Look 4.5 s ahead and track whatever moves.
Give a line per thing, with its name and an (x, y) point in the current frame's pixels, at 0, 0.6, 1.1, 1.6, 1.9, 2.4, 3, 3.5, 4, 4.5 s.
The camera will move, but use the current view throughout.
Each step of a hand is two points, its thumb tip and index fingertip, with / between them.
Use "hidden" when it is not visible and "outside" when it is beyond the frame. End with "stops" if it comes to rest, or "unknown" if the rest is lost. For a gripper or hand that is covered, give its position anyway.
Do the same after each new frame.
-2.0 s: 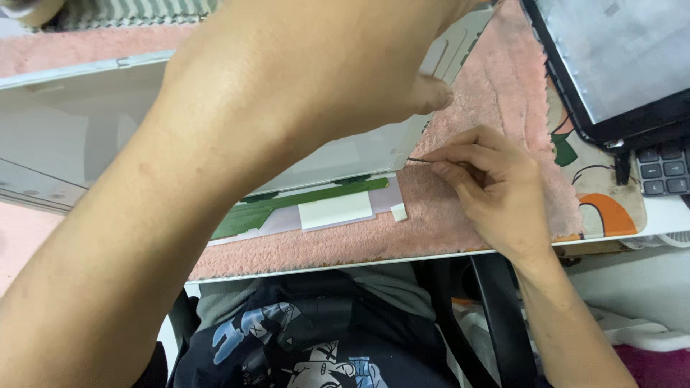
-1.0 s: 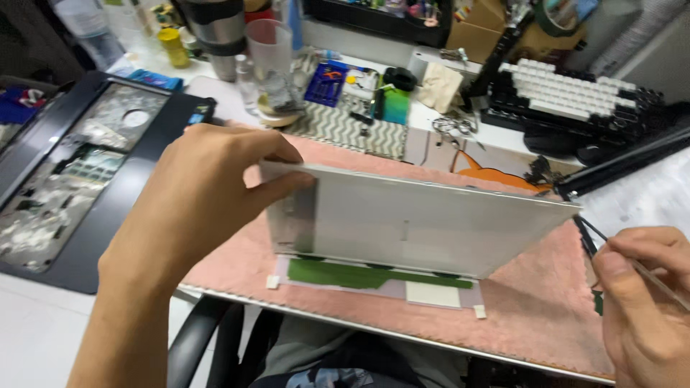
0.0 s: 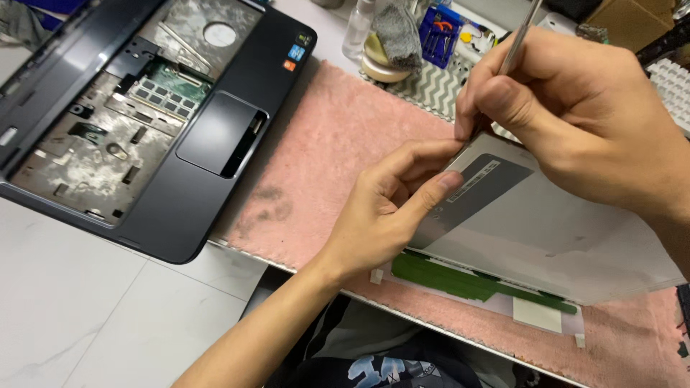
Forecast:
white LCD panel with green circuit board: (544, 239) (618, 253) (621, 372) (621, 329) (596, 305) (567, 285) (543, 290) (591, 303) (636, 318) (635, 319)
thin silver precision screwdriver: (511, 59) outside outside outside outside outside outside outside outside outside
left hand: (454, 187)/(463, 153) (485, 179)/(484, 193) outside/(669, 266) outside/(649, 261) (667, 136)/(617, 167) (461, 154)/(473, 185) (500, 196)/(496, 198) (656, 238)/(646, 237) outside/(684, 251) (689, 249)/(684, 248)
right hand: (484, 84)/(473, 117) outside outside outside outside (671, 207)/(666, 213) (677, 210)/(673, 213) outside/(684, 211) outside outside/(688, 231)

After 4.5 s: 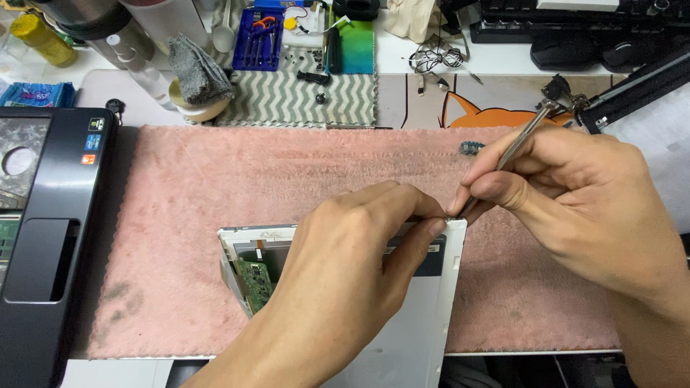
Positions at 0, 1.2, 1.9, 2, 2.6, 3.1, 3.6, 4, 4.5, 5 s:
white LCD panel with green circuit board: (383, 343) (381, 341) (353, 330) (356, 331) (343, 333) (331, 337) (323, 344) (318, 347) (311, 359) (314, 357)
thin silver precision screwdriver: (505, 160) (515, 176) (521, 173) (518, 174) (462, 150) (330, 163) (324, 166) (325, 168) (283, 170) (275, 173)
left hand: (438, 230)/(443, 226) (440, 241)/(444, 228) (306, 236)/(307, 226) (237, 197)/(264, 206) (266, 232)/(285, 214) (273, 233)/(293, 219) (262, 236)/(293, 223) (224, 232)/(293, 223) (221, 247)/(287, 232) (246, 247)/(287, 216)
right hand: (474, 186)/(469, 190) (474, 200)/(469, 204) (475, 194)/(470, 207) (478, 189)/(471, 204) (437, 168)/(431, 172) (322, 188)/(321, 184) (319, 187)/(319, 185) (320, 190)/(323, 188) (279, 193)/(279, 198) (273, 192)/(278, 199)

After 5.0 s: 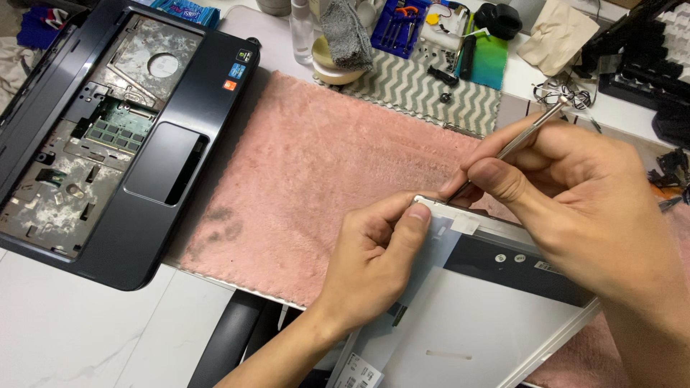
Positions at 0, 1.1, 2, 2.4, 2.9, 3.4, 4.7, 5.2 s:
white LCD panel with green circuit board: (469, 334) (479, 344) (435, 259) (435, 222) (405, 220) (379, 218) (473, 224) (460, 232)
thin silver precision screwdriver: (507, 151) hidden hidden (505, 131) (497, 118) (492, 129) stops
left hand: (427, 211)/(456, 196) (422, 208)/(452, 235) (289, 143)/(320, 145) (284, 172)/(314, 147) (267, 196)/(281, 195) (243, 202)/(247, 204) (316, 225)/(327, 220) (321, 264)/(326, 216)
right hand: (471, 168)/(467, 177) (517, 183)/(499, 187) (499, 157)/(497, 167) (516, 141)/(507, 144) (499, 125)/(495, 119) (544, 125)/(532, 120) (617, 336)/(613, 245) (548, 358)/(541, 287)

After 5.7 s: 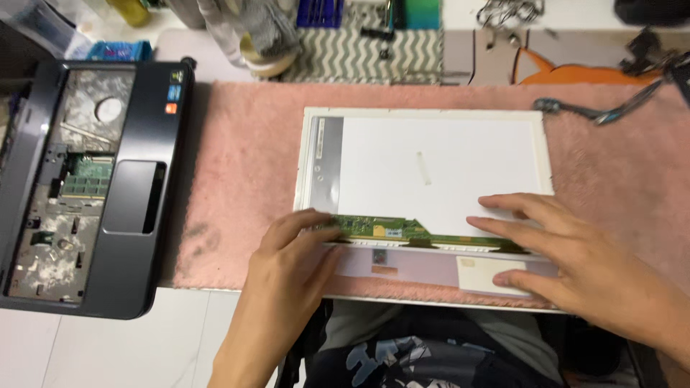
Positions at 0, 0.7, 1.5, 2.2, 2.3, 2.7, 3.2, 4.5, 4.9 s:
white LCD panel with green circuit board: (423, 181) (396, 175) (403, 172) (409, 177) (408, 177) (403, 176) (400, 178) (387, 179) (386, 179)
left hand: (336, 255)/(341, 239) (322, 249)/(301, 206) (321, 245)/(302, 213) (301, 240)/(304, 220) (301, 239)/(303, 220) (304, 234)/(301, 227) (310, 236)/(294, 235) (288, 228)/(291, 224) (290, 228)/(292, 224)
right hand: (501, 285)/(467, 225) (398, 239)/(401, 218) (397, 246)/(402, 235) (395, 243)/(397, 235) (394, 241)/(396, 235) (389, 241)/(392, 234) (385, 241)/(387, 239) (390, 226)/(395, 227) (386, 235)/(378, 216)

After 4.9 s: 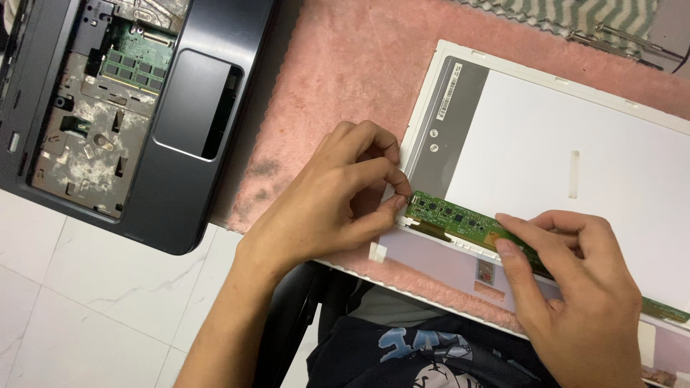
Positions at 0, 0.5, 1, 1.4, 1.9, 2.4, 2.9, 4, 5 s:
white LCD panel with green circuit board: (563, 185) (563, 186) (562, 186) (560, 185) (564, 182) (576, 177) (585, 179) (567, 178) (591, 174)
left hand: (402, 209)/(405, 204) (406, 207)/(408, 201) (403, 203)/(401, 206) (401, 207)/(405, 207) (406, 203)/(407, 202) (427, 206)/(427, 195) (428, 208)/(425, 198) (413, 204)/(414, 195) (414, 220)/(424, 204)
right hand: (510, 246)/(507, 220) (504, 246)/(507, 221) (503, 245)/(507, 221) (503, 242)/(505, 220) (479, 240)/(475, 214) (526, 255)/(502, 205) (537, 252)/(524, 224) outside (517, 257)/(487, 221)

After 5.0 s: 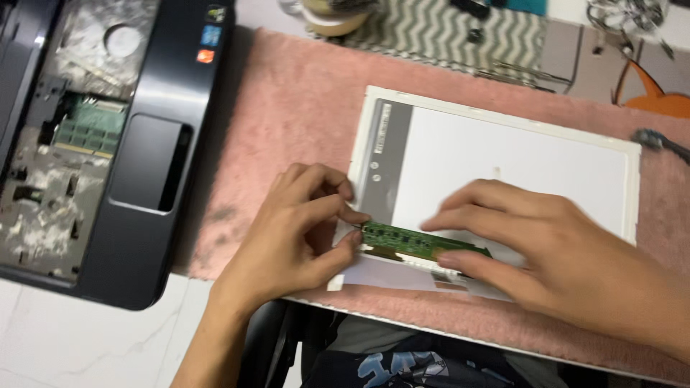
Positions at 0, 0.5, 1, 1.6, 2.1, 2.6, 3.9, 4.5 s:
white LCD panel with green circuit board: (494, 189) (437, 194) (435, 190) (448, 195) (457, 187) (457, 186) (458, 191) (462, 194)
left hand: (358, 246)/(366, 230) (339, 242)/(338, 237) (343, 243)/(336, 238) (352, 242)/(351, 239) (348, 233)/(351, 225) (349, 230)/(351, 232) (352, 222)/(348, 207) (345, 222)/(345, 193)
right hand: (448, 268)/(421, 239) (372, 241)/(361, 233) (373, 240)/(364, 234) (371, 236)/(362, 231) (371, 233)/(361, 227) (372, 233)/(358, 223) (381, 239)/(373, 229) (390, 260)/(373, 228)

